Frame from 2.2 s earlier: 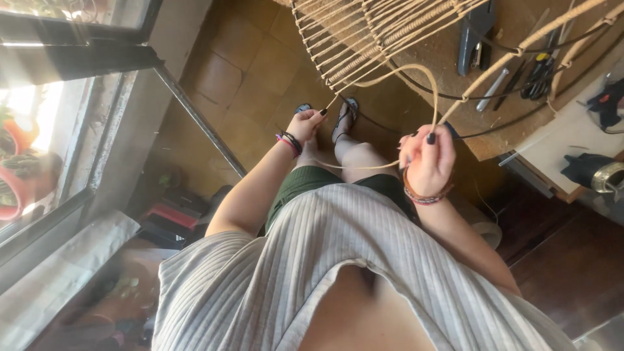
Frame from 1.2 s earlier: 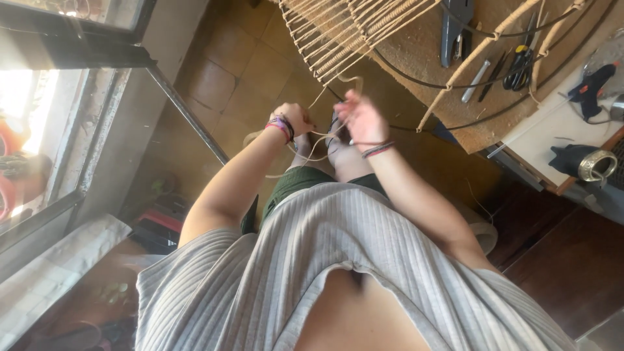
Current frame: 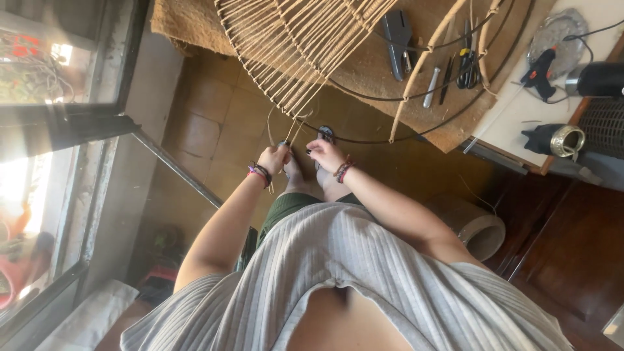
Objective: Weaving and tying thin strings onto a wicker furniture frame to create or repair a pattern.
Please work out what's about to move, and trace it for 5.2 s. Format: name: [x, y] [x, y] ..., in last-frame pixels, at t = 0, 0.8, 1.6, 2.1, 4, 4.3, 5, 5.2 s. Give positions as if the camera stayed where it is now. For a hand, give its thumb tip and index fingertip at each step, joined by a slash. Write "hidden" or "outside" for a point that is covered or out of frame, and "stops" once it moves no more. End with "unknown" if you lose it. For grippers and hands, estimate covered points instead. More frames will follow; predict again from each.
thin tan weaving string: [291, 137] [315, 170] [303, 143] [298, 156] [290, 146] [330, 142] [301, 103] [319, 106]
left hand: [290, 148]/[293, 162] [286, 162]/[279, 155] [297, 154]/[294, 165] [299, 157]/[299, 167] [285, 125]/[288, 136] [313, 110]/[313, 124] [285, 151]/[292, 149] [311, 142]/[316, 140]
right hand: [308, 150]/[307, 141] [334, 126]/[326, 120] [306, 156]/[304, 158] [313, 188]/[310, 189] [371, 102]/[356, 99] [334, 77]/[336, 81] [334, 61]/[334, 67] [339, 74]/[335, 76]

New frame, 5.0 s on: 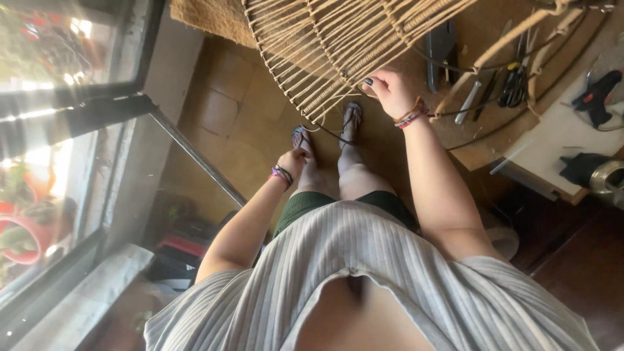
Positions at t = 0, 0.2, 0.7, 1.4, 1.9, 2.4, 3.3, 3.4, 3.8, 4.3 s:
thin tan weaving string: [327, 112] [346, 122] [399, 194] [357, 174] [344, 155] [332, 172] [335, 166] [345, 171] stops
left hand: [304, 156]/[312, 154] [332, 155]/[338, 152] [330, 122]/[334, 133] [326, 152]/[321, 149] [329, 152]/[325, 151] [337, 151]/[330, 155] [328, 152]/[322, 151] [321, 152]/[312, 148] [329, 165]/[319, 161] [322, 157]/[315, 152]
right hand: [368, 78]/[367, 83] [372, 95]/[368, 97] [442, 216]/[443, 221] [380, 147]/[363, 142] [362, 163]/[350, 160] [344, 183]/[337, 184] [355, 146]/[343, 146] [377, 140]/[366, 125] [386, 147]/[375, 141] [382, 153]/[368, 142]

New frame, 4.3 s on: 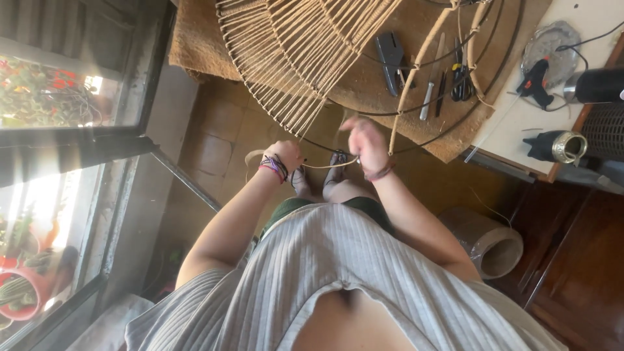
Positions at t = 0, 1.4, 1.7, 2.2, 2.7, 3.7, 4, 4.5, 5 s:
thin tan weaving string: [330, 166] [324, 139] [338, 146] [330, 129] [374, 119] [352, 82] [351, 123] [346, 119] [336, 126]
left hand: [306, 157]/[299, 154] [313, 139]/[314, 154] [304, 132]/[303, 149] [321, 108]/[321, 125] [351, 123]/[341, 121] [379, 34]/[371, 44] [342, 124]/[338, 136] [341, 118]/[347, 128] [332, 127]/[335, 134]
right hand: [354, 135]/[341, 128] [348, 128]/[346, 117] [350, 166]/[338, 161] [342, 81]/[344, 81] [344, 77]/[340, 76] [384, 67]/[380, 55] [400, 55]/[383, 68] [343, 160]/[343, 161] [348, 169]/[343, 171]

